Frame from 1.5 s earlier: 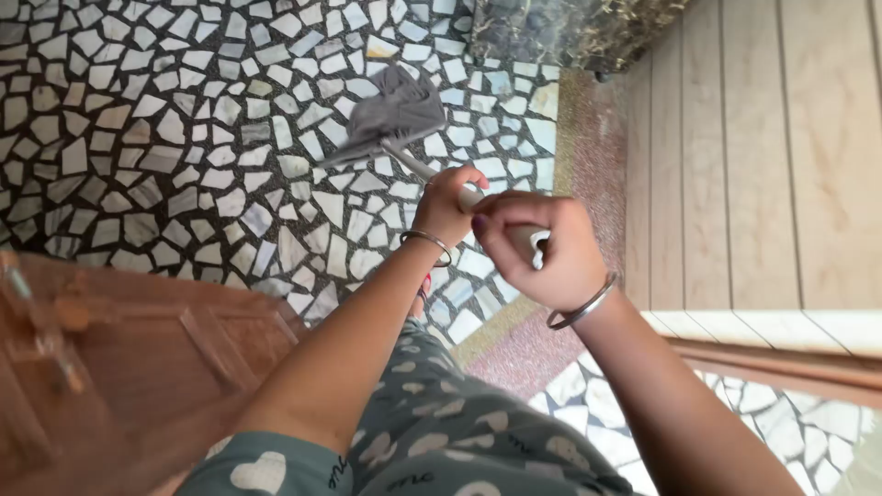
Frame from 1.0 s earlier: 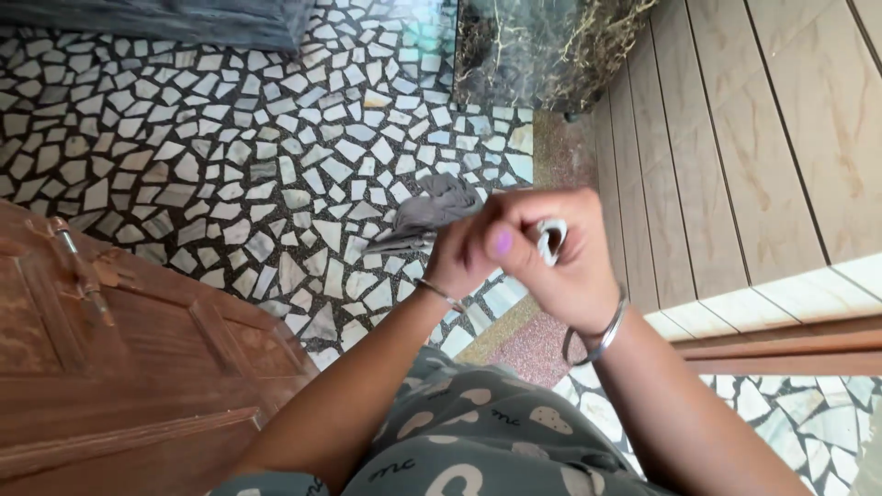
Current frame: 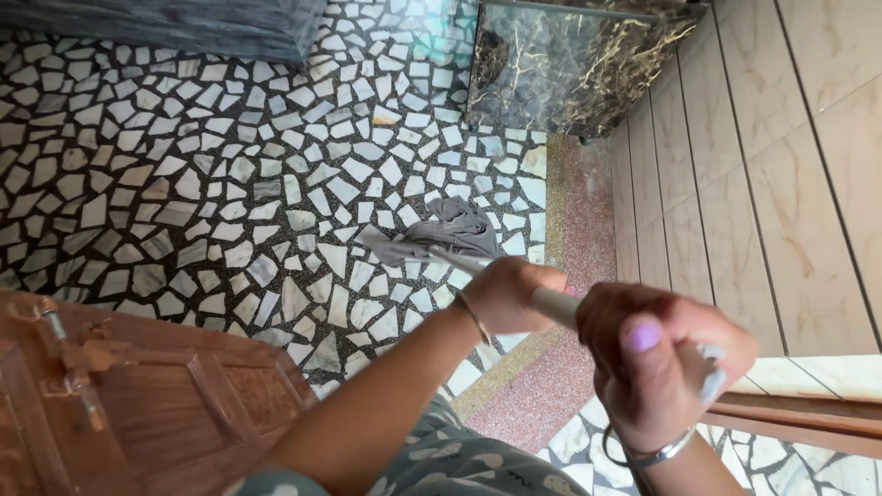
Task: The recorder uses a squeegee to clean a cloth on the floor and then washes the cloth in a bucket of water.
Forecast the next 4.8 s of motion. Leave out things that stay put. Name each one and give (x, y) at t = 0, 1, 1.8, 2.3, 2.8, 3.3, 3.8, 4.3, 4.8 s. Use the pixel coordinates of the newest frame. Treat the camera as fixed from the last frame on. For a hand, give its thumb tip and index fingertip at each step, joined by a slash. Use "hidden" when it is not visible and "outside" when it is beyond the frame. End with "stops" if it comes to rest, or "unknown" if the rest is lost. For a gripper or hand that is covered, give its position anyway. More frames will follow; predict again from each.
white long-handled squeegee: (471, 267) (505, 350) (449, 138) (529, 238) (651, 406) (631, 270) (620, 136) (653, 212) outside
grey floor cloth: (444, 231) (450, 284) (404, 89) (478, 167) (594, 337) (584, 201) (591, 81) (630, 138) (711, 423)
left hand: (559, 302)/(545, 305) (554, 388)/(558, 381) (474, 196)/(478, 194) (559, 291)/(569, 280) (696, 459)/(695, 455) (649, 335)/(641, 345) (618, 199)/(616, 208) (659, 263)/(653, 267) outside
right hand: (650, 321)/(638, 360) outside (478, 198)/(492, 208) (576, 327)/(581, 342) outside (702, 383)/(694, 405) (643, 192)/(647, 205) (696, 279)/(697, 294) outside

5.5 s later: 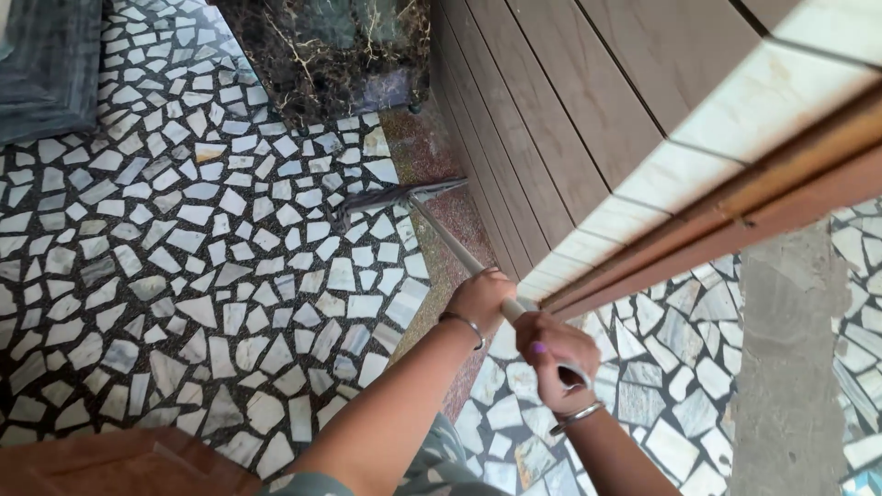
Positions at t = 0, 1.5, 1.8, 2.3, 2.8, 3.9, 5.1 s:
white long-handled squeegee: (462, 254) (442, 403) (424, 455) (275, 313) (120, 320) outside outside
grey floor cloth: (390, 197) (360, 383) (317, 450) (151, 303) outside outside outside
left hand: (507, 294)/(509, 301) (508, 381)/(506, 378) (509, 418)/(512, 417) (378, 316)/(377, 316) (237, 318)/(237, 311) outside (332, 476)/(332, 473)
right hand: (535, 337)/(539, 361) (595, 488)/(558, 476) outside (395, 367)/(360, 373) (196, 365)/(183, 365) outside outside

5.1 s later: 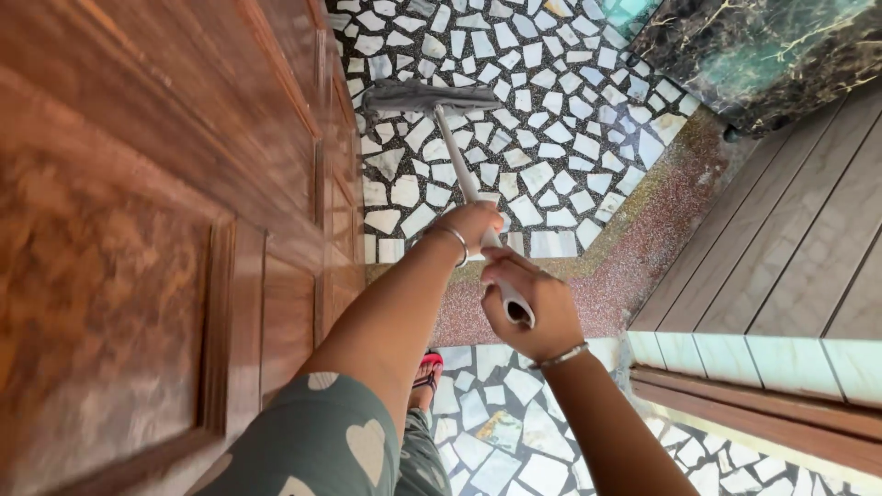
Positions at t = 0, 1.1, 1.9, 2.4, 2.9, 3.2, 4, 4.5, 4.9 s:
white long-handled squeegee: (464, 179) outside (497, 208) (528, 300) outside outside (648, 385) (643, 307) outside
grey floor cloth: (425, 96) outside (461, 139) (490, 226) outside outside (611, 303) (621, 226) (619, 426)
left hand: (487, 238)/(491, 236) outside (510, 260)/(509, 259) (549, 341)/(541, 331) outside outside (632, 434)/(627, 427) (624, 357)/(624, 354) outside
right hand: (490, 293)/(487, 282) outside (522, 335)/(521, 321) (575, 450)/(570, 440) outside outside outside (666, 457)/(666, 439) outside

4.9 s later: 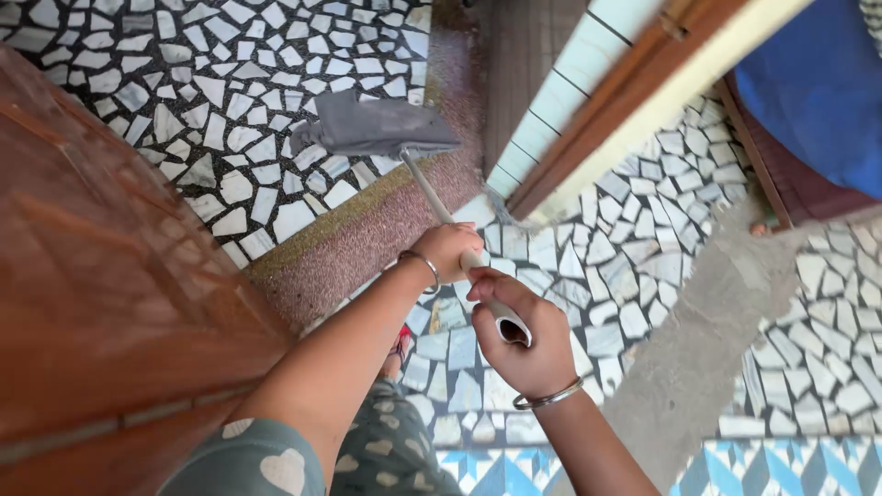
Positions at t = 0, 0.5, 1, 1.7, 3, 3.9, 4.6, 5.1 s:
white long-handled squeegee: (437, 204) (474, 480) (486, 320) (478, 106) outside (582, 241) (751, 334) (801, 322)
grey floor cloth: (375, 125) (437, 421) (437, 267) (444, 47) outside (534, 223) (704, 322) (760, 320)
left hand: (474, 261)/(470, 259) (513, 471)/(502, 456) (513, 359)/(504, 356) (489, 170)/(486, 171) outside (594, 259)/(584, 250) (753, 322)/(744, 303) (780, 314)/(769, 302)
right hand: (483, 311)/(475, 297) outside (537, 484)/(535, 475) (502, 170)/(503, 167) outside (747, 343)/(741, 311) outside outside

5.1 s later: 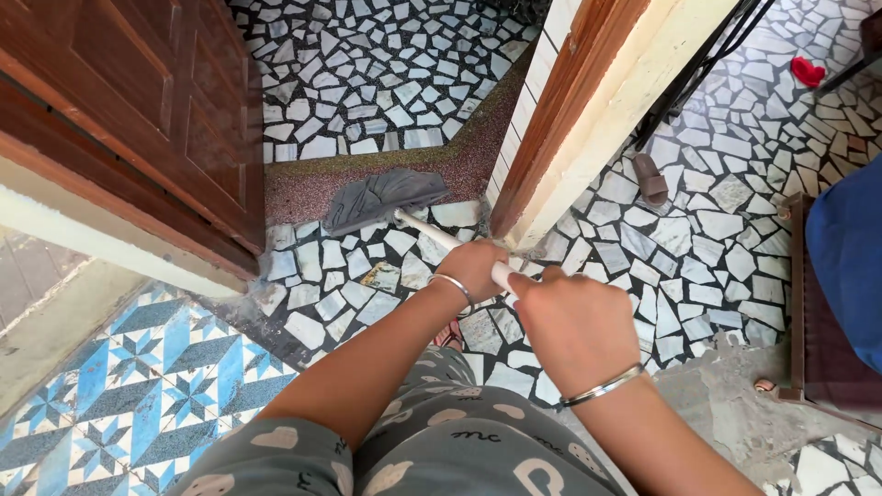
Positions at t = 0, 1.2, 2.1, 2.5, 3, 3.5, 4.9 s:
white long-handled squeegee: (444, 240) (425, 140) (542, 280) (430, 284) (399, 332) (556, 451) outside
grey floor cloth: (384, 197) (358, 105) (480, 314) (352, 322) (303, 345) outside outside
left hand: (505, 286)/(502, 272) (473, 169)/(473, 162) (574, 244)/(562, 238) (486, 259)/(478, 251) (456, 325)/(451, 314) (578, 393)/(565, 383) outside
right hand: (528, 300)/(513, 278) (523, 151)/(497, 142) (693, 241)/(660, 241) (561, 252)/(537, 251) (534, 335)/(500, 336) (720, 430)/(685, 440) outside

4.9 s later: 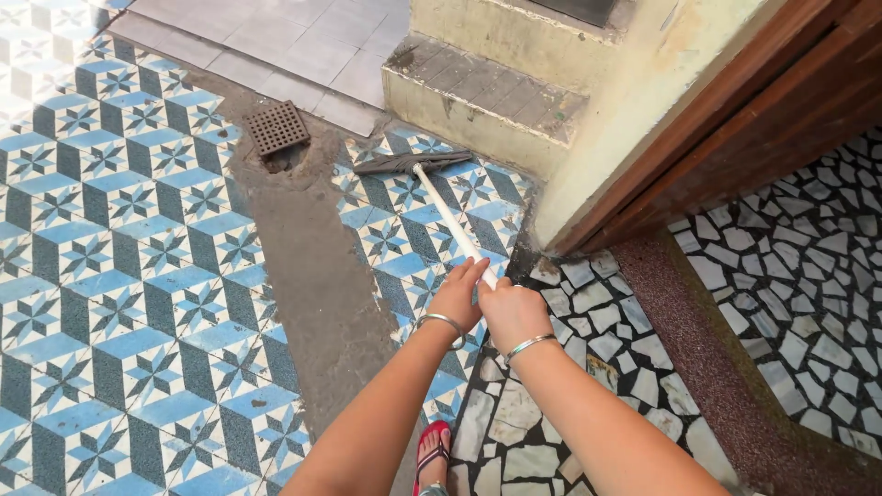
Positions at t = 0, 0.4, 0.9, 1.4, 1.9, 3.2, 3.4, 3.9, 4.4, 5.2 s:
white long-handled squeegee: (452, 223) (451, 317) (393, 466) (344, 243) (316, 121) (288, 332) (353, 264) (422, 167) (334, 226) (57, 352)
grey floor cloth: (409, 163) (400, 233) (332, 382) (314, 177) (302, 63) (271, 256) (329, 188) (417, 99) (336, 151) outside
left hand: (483, 297)/(486, 259) (506, 387)/(508, 372) outside (386, 315)/(386, 305) (353, 192)/(355, 186) (330, 402)/(336, 392) (379, 333)/(383, 327) (429, 243)/(434, 234) (365, 298)/(367, 291) (213, 335)/(213, 308)
right hand: (500, 305)/(492, 293) (521, 447)/(505, 420) outside (349, 353)/(346, 321) (264, 174)/(274, 166) (186, 452)/(194, 473) (279, 356)/(281, 367) (369, 227)/(375, 238) (255, 306)/(264, 321) outside

